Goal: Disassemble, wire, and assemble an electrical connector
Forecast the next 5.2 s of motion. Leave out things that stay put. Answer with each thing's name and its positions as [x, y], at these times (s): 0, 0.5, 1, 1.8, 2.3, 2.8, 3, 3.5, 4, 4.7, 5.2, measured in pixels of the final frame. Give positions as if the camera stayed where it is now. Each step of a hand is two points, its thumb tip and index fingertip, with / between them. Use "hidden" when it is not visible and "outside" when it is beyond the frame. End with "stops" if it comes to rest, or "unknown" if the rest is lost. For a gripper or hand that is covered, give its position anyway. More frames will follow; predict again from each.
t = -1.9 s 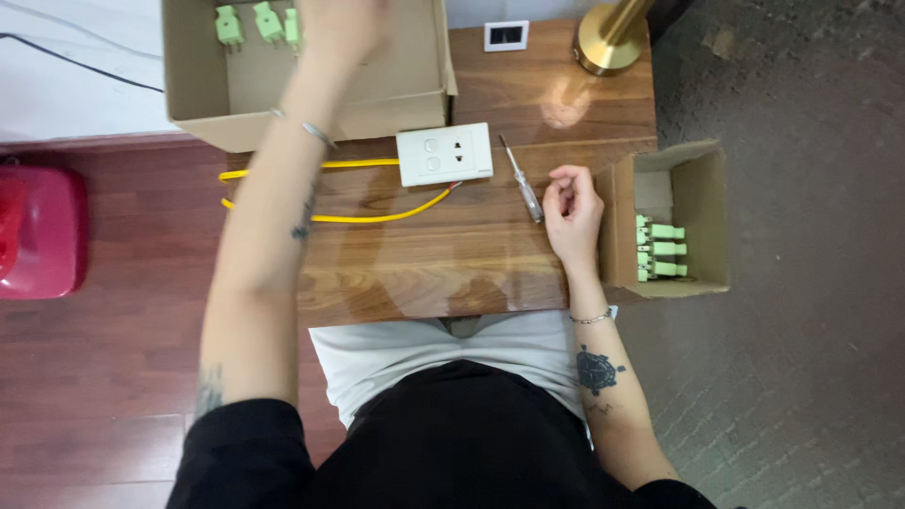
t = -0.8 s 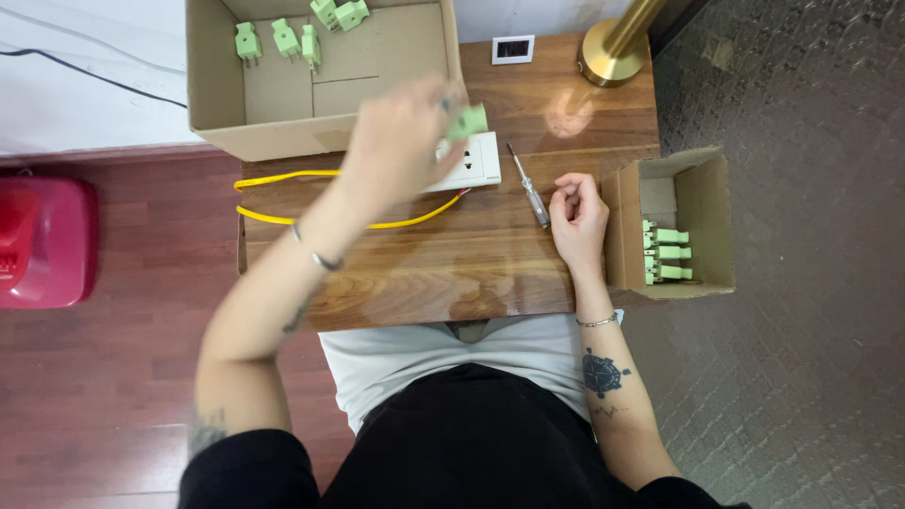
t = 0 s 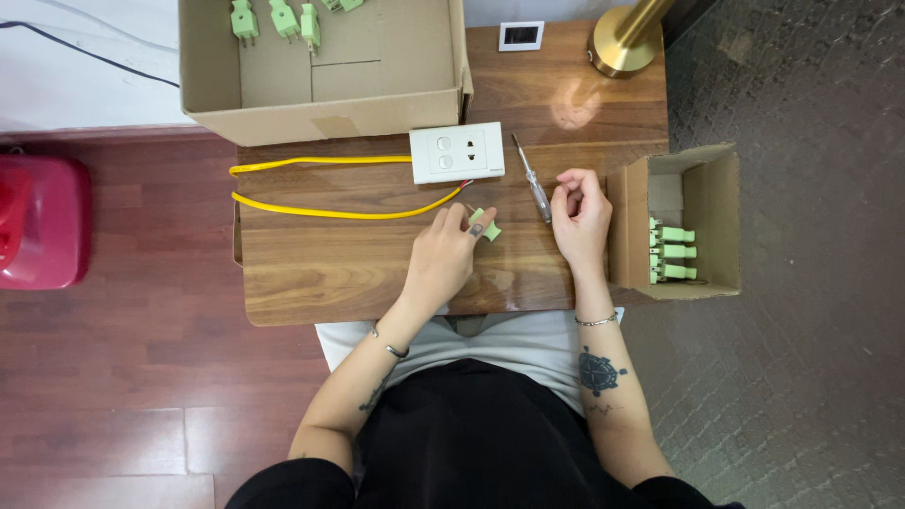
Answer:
clear-handled screwdriver: [534, 185] [534, 185] [535, 183] [545, 205] [518, 206] [503, 201] [504, 199] [497, 208] [501, 211] [491, 209] [491, 211]
left hand: [471, 240]/[490, 216] [467, 246]/[490, 236] [484, 232]/[474, 211] stops
right hand: [562, 190]/[562, 182] [560, 191]/[559, 183] [535, 196]/[549, 189] [543, 206]/[554, 204] [499, 207]/[519, 200] [480, 201]/[506, 206] [480, 199]/[503, 203] [487, 207]/[477, 204] [484, 220]/[491, 195] [500, 206]/[474, 193] [482, 215]/[488, 204]

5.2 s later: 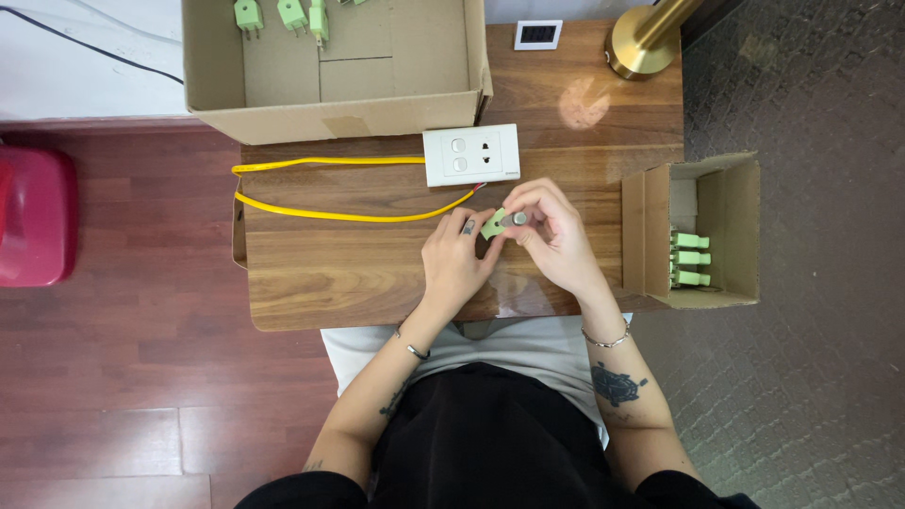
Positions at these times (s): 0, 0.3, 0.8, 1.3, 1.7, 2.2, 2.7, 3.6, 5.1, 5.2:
right hand: [502, 223]/[508, 211] [525, 209]/[500, 205] [497, 226]/[514, 208] [509, 220]/[498, 187] [492, 226]/[501, 208] [498, 227]/[494, 190] [509, 215]/[497, 206] [499, 220]/[502, 208] [500, 223]/[501, 208] [511, 219]/[515, 205]

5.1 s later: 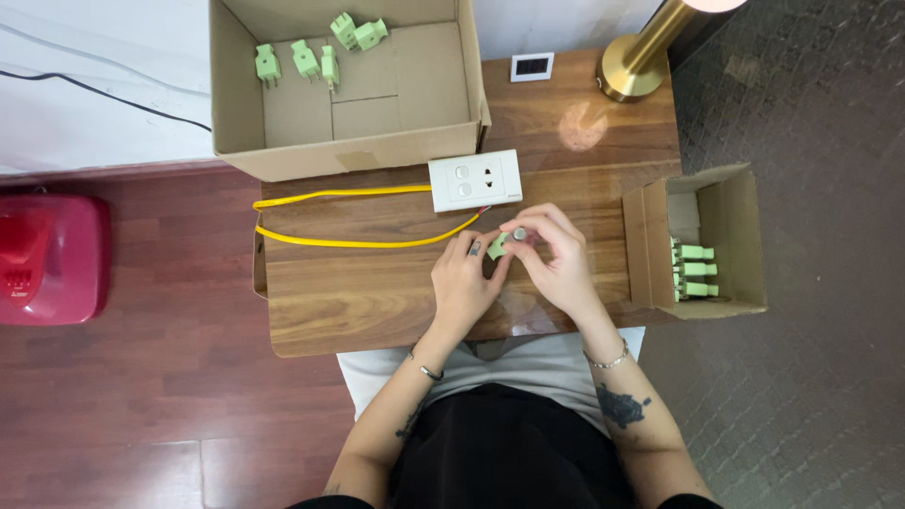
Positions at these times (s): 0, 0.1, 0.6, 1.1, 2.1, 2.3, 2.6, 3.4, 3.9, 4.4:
clear-handled screwdriver: [516, 236] [530, 236] [578, 209] [563, 198] [569, 204] stops
left hand: [508, 255]/[498, 237] [508, 255]/[498, 236] [508, 255]/[498, 236] [508, 256]/[498, 236] [501, 259]/[491, 238] [502, 255]/[492, 236] [504, 271]/[502, 247] [500, 272]/[498, 248] [501, 272]/[498, 249] [506, 275]/[496, 256]
right hand: [503, 242]/[503, 227] [513, 238]/[516, 224] [571, 212]/[581, 220] [564, 223]/[561, 217] [548, 237]/[530, 237] [548, 238]/[531, 233] [543, 241]/[529, 231] [511, 266]/[510, 242] [513, 264]/[512, 242] [530, 231]/[531, 213]

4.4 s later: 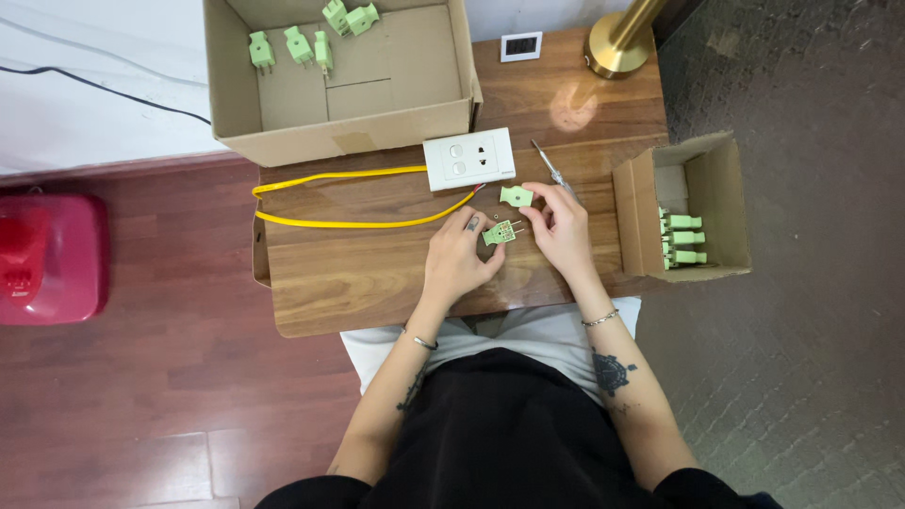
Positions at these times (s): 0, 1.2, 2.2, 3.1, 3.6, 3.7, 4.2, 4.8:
brass plug pin: [515, 223] [515, 225] [512, 223] [519, 207] stops
right hand: [523, 206]/[524, 187] [528, 204]/[518, 195] [517, 225]/[515, 221] [531, 211]/[529, 212] [530, 211]/[529, 209] [530, 211]/[528, 209] [514, 237]/[514, 231] [516, 235]/[520, 235]

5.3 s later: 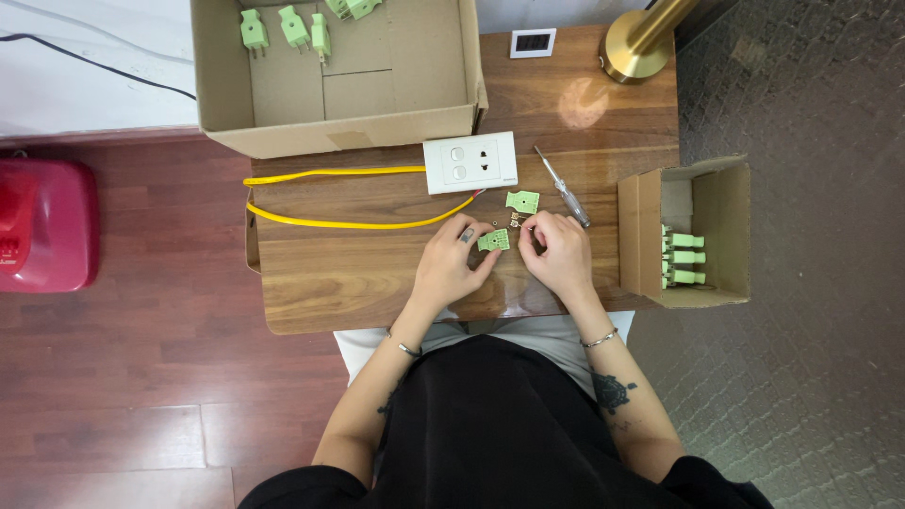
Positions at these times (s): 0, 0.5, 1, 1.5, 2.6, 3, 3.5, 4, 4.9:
left hand: [494, 252]/[491, 234] [495, 254]/[493, 234] [495, 255]/[493, 232] [466, 214]/[466, 204] [474, 244]/[475, 242] stops
right hand: [523, 230]/[525, 233] [521, 234]/[518, 235] [507, 251]/[506, 234] [503, 252]/[503, 233] [503, 249]/[505, 232] [503, 250]/[505, 233] [504, 248]/[505, 230] [516, 233]/[516, 225] [523, 234]/[522, 231]

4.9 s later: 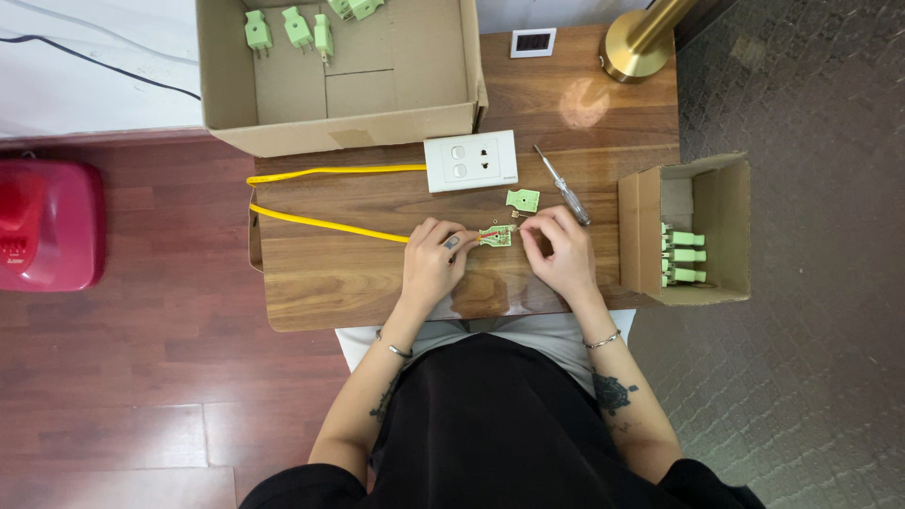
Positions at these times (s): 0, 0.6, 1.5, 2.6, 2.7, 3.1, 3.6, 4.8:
brass plug pin: [518, 213] [518, 213] [518, 213] [520, 215] [519, 217] [510, 229] stops

